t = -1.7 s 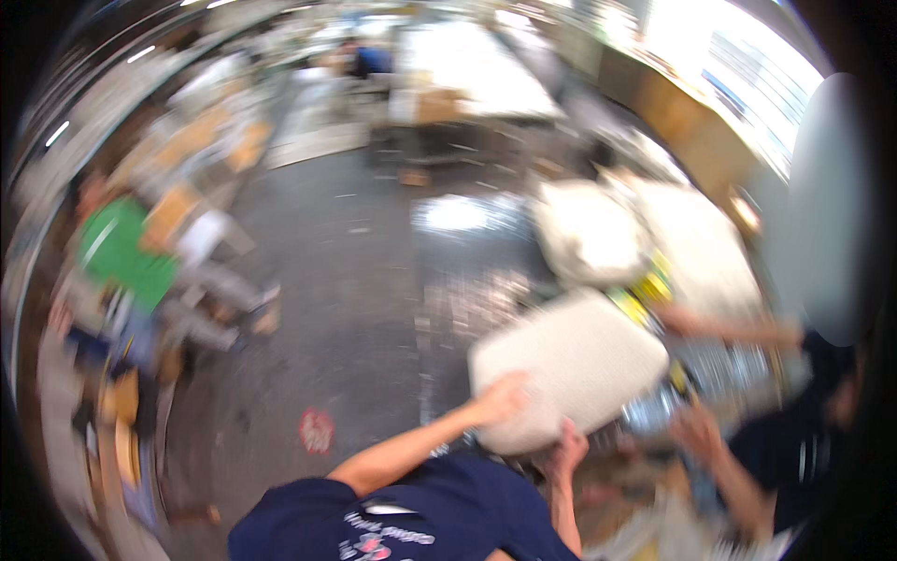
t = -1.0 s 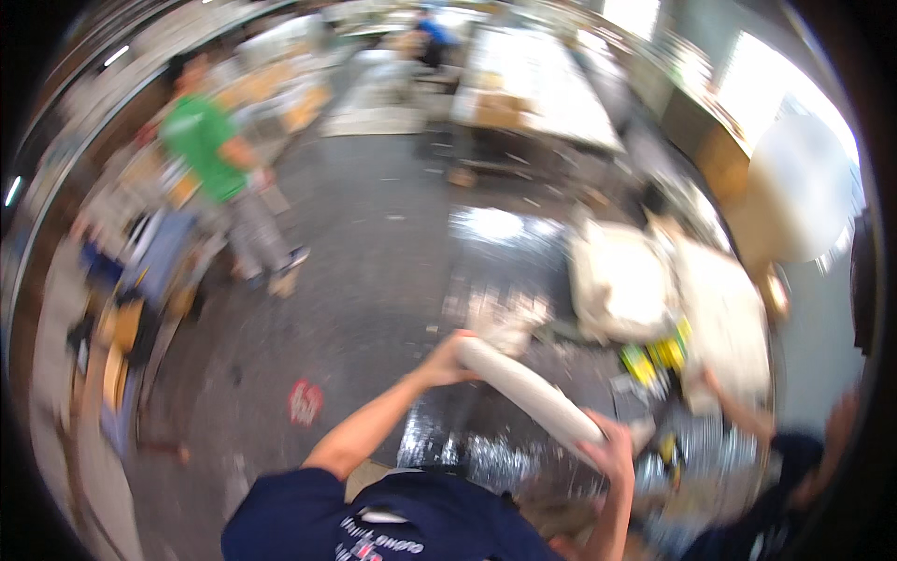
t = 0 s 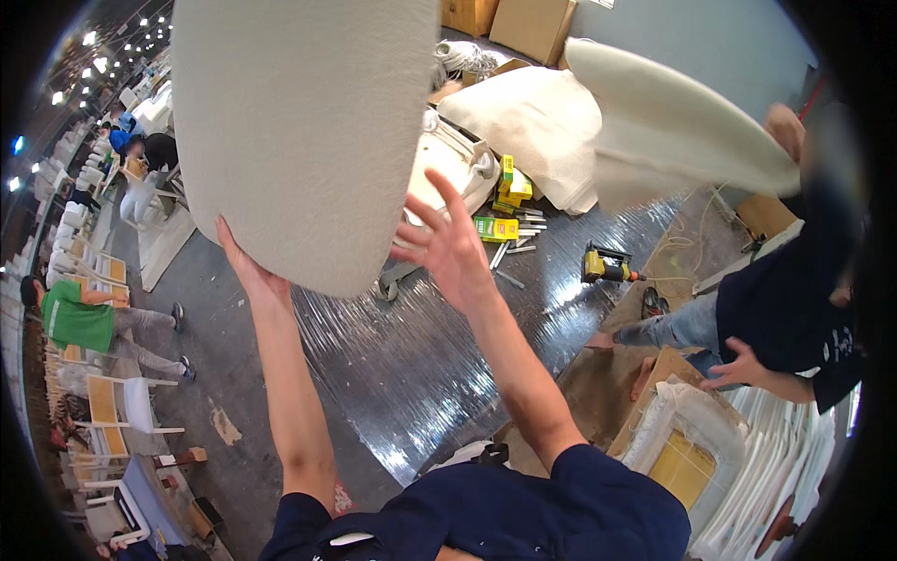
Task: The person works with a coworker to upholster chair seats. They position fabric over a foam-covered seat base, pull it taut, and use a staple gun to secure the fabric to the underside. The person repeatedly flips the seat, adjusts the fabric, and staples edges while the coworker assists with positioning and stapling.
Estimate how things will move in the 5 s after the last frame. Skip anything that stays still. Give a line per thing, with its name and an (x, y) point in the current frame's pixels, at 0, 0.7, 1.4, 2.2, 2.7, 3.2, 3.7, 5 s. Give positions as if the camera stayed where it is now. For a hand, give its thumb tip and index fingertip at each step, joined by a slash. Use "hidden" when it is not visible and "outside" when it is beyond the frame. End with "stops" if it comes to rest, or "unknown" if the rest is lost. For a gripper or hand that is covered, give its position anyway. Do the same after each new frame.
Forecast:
beige upholstered seat cushion: (306, 119) (428, 171) (415, 167) stops
left hand: (219, 217)/(246, 197) (339, 462)/(338, 467) (381, 503)/(387, 503) (412, 559)/(418, 555) (429, 556)/(435, 551) outside/(431, 560) outside outside
right hand: (457, 238)/(424, 176) (457, 198)/(464, 198) (468, 284)/(472, 281) (488, 433)/(488, 394) (495, 426)/(488, 387) (496, 428)/(488, 389) (494, 424)/(487, 385) (471, 437)/(474, 403)

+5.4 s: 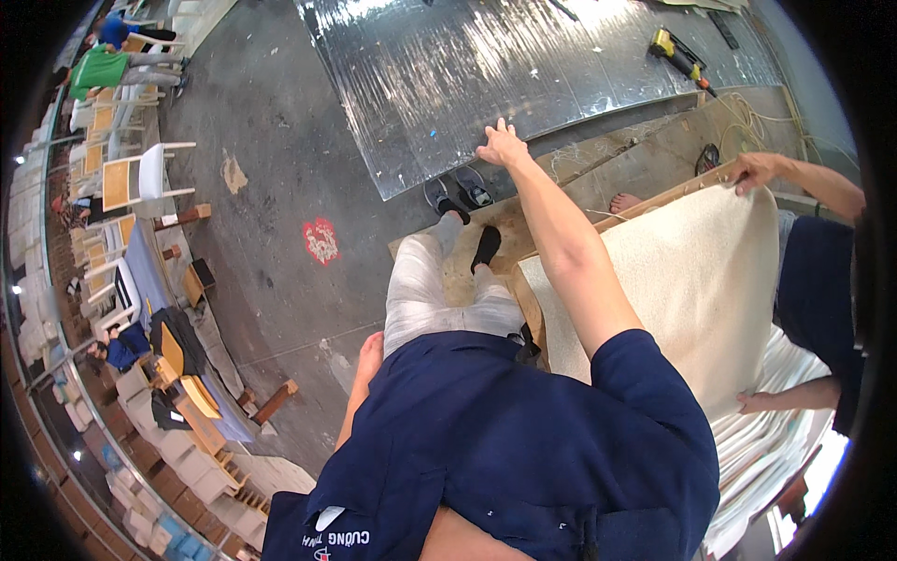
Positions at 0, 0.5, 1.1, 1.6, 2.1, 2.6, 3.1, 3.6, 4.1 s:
beige fabric sheet: (670, 288) (670, 288) (670, 288) (670, 288) (656, 318) (654, 313) (650, 315) (654, 309) (658, 311)
left hand: (379, 334)/(385, 331) (375, 308)/(383, 304) (394, 325)/(390, 322) (475, 356)/(465, 354) (588, 258)/(596, 231) (657, 232)/(669, 202) (654, 233)/(671, 205) (655, 235)/(674, 207) (655, 222)/(676, 200)
right hand: (478, 152)/(489, 126) (472, 103)/(491, 83) (490, 388)/(494, 380) (513, 436)/(512, 436) (617, 441)/(618, 436) (672, 428)/(675, 419) (668, 427)/(665, 414) stops

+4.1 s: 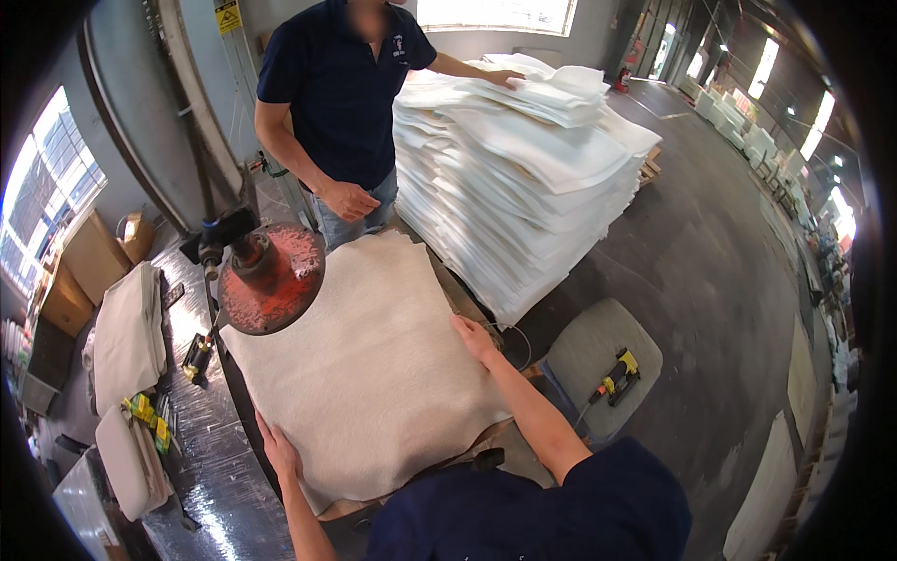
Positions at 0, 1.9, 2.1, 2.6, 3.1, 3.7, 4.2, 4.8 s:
beige fabric sheet: (367, 367) (351, 376) (361, 374) (365, 366) (366, 371) (369, 370) (368, 369) (297, 506)
left hand: (273, 427)/(256, 410) (291, 434)/(272, 424) (272, 436)/(254, 421) (273, 429)/(255, 415) (278, 431)/(258, 415) (275, 431)/(257, 415) (269, 429)/(248, 412) (331, 313)/(345, 301)
right hand: (452, 318)/(452, 317) (470, 312)/(461, 316) (446, 321)/(447, 322) (449, 319)/(452, 319) (452, 319)/(454, 318) (451, 319)/(455, 319) (462, 308)/(464, 304) (523, 247)/(508, 245)

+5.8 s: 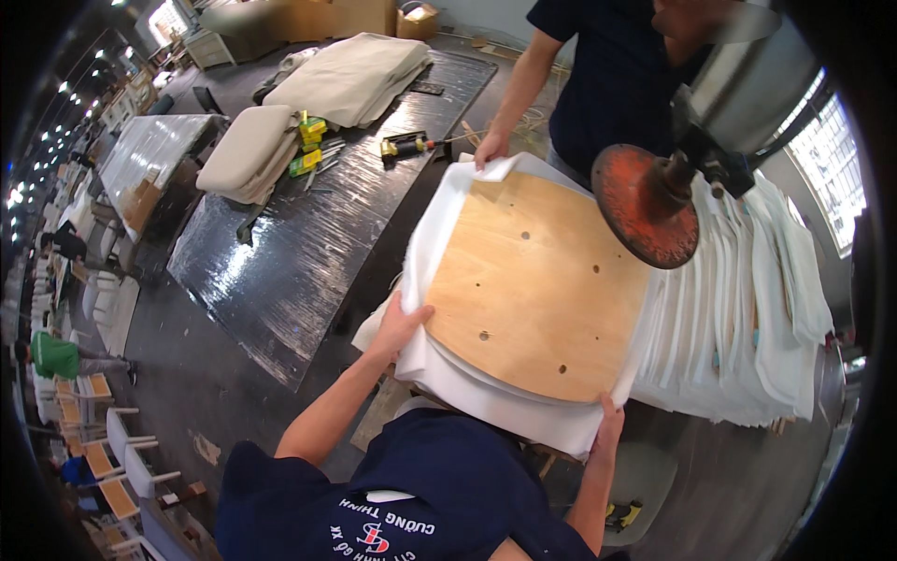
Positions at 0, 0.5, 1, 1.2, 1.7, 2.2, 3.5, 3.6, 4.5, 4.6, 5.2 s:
plywood seat base with white foam: (537, 288) (538, 289) (554, 299) (562, 299) (554, 306) (546, 298) stops
left hand: (427, 306)/(416, 291) (423, 308)/(416, 305) (417, 303)/(398, 297) (417, 303)/(400, 297) (404, 297)/(387, 287) (438, 259)/(423, 250) (438, 262)/(423, 239) stops
right hand: (604, 393)/(604, 386) (601, 398)/(598, 392) (594, 397)/(590, 395) (598, 395)/(593, 395) (604, 394)/(622, 394) (622, 352)/(623, 356) (620, 351)/(631, 362) stops

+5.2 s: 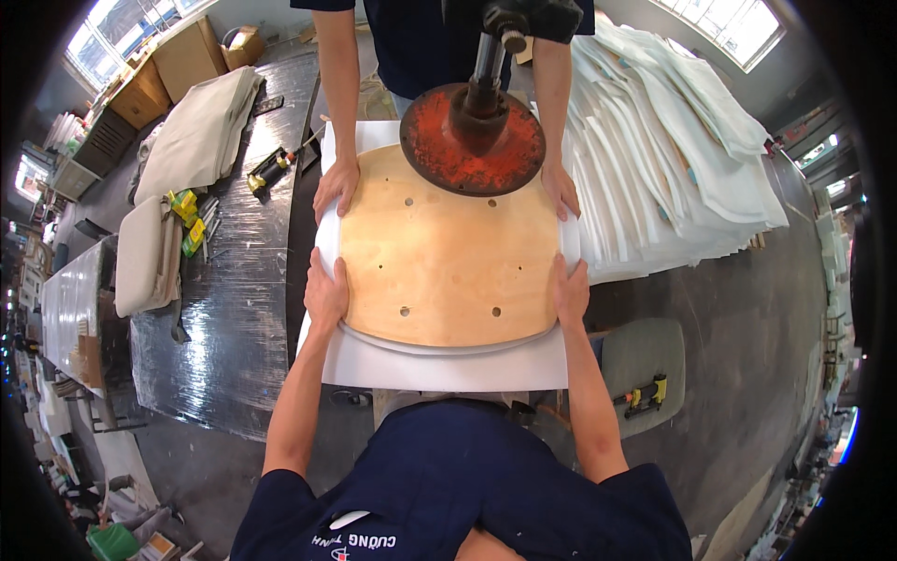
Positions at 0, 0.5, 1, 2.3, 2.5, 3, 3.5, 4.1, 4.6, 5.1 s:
left hand: (340, 261)/(313, 249) (341, 264)/(314, 253) (339, 266)/(312, 256) (340, 261)/(313, 250) (341, 266)/(313, 256) (345, 265)/(316, 254) (348, 266)/(320, 248) (425, 297)/(415, 256) (425, 297)/(417, 258) (557, 407)/(573, 396)
right hand: (559, 257)/(579, 262) (561, 255)/(578, 259) (558, 254)/(574, 258) (556, 250)/(575, 248) (557, 251)/(577, 255) (557, 254)/(576, 255) (551, 263)/(575, 252) (494, 297)/(501, 256) (504, 294)/(508, 269) (609, 398)/(605, 396)

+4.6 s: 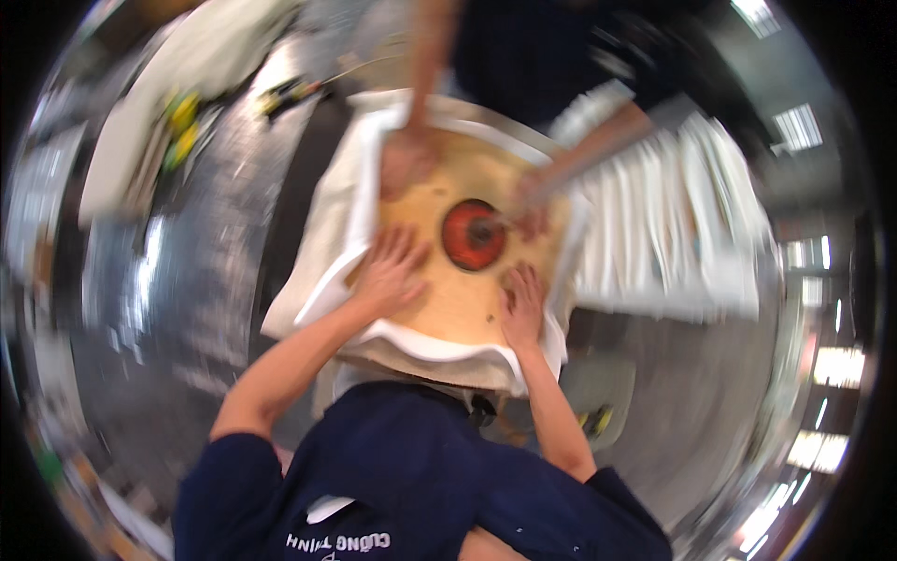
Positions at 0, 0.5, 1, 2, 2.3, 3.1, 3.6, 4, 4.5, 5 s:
beige fabric sheet: (320, 245) (320, 245) (504, 267) (512, 313) (499, 323) (504, 322) (519, 297) (512, 277) (486, 301) (464, 304)
yellow and black staple gun: (596, 421) (596, 421) (574, 419) (540, 368) (536, 360) (553, 349) (554, 329) (549, 314) (554, 395) (527, 359)
left hand: (423, 284)/(424, 242) (525, 418)/(541, 410) (531, 354)/(541, 339) (506, 323)/(507, 323) (513, 313)/(503, 312) (507, 336)/(492, 337) (496, 347)/(493, 347) (490, 347)/(482, 351) (517, 337)/(495, 346) (513, 272)/(503, 282)
right hand: (500, 298)/(510, 276) (565, 415)/(562, 412) (581, 408)/(587, 426) (523, 389)/(536, 363) (524, 379)/(534, 359) (545, 366)/(550, 351) (552, 338)/(551, 331) (536, 332)/(535, 318) (531, 403)/(545, 390) (505, 379)/(520, 369)

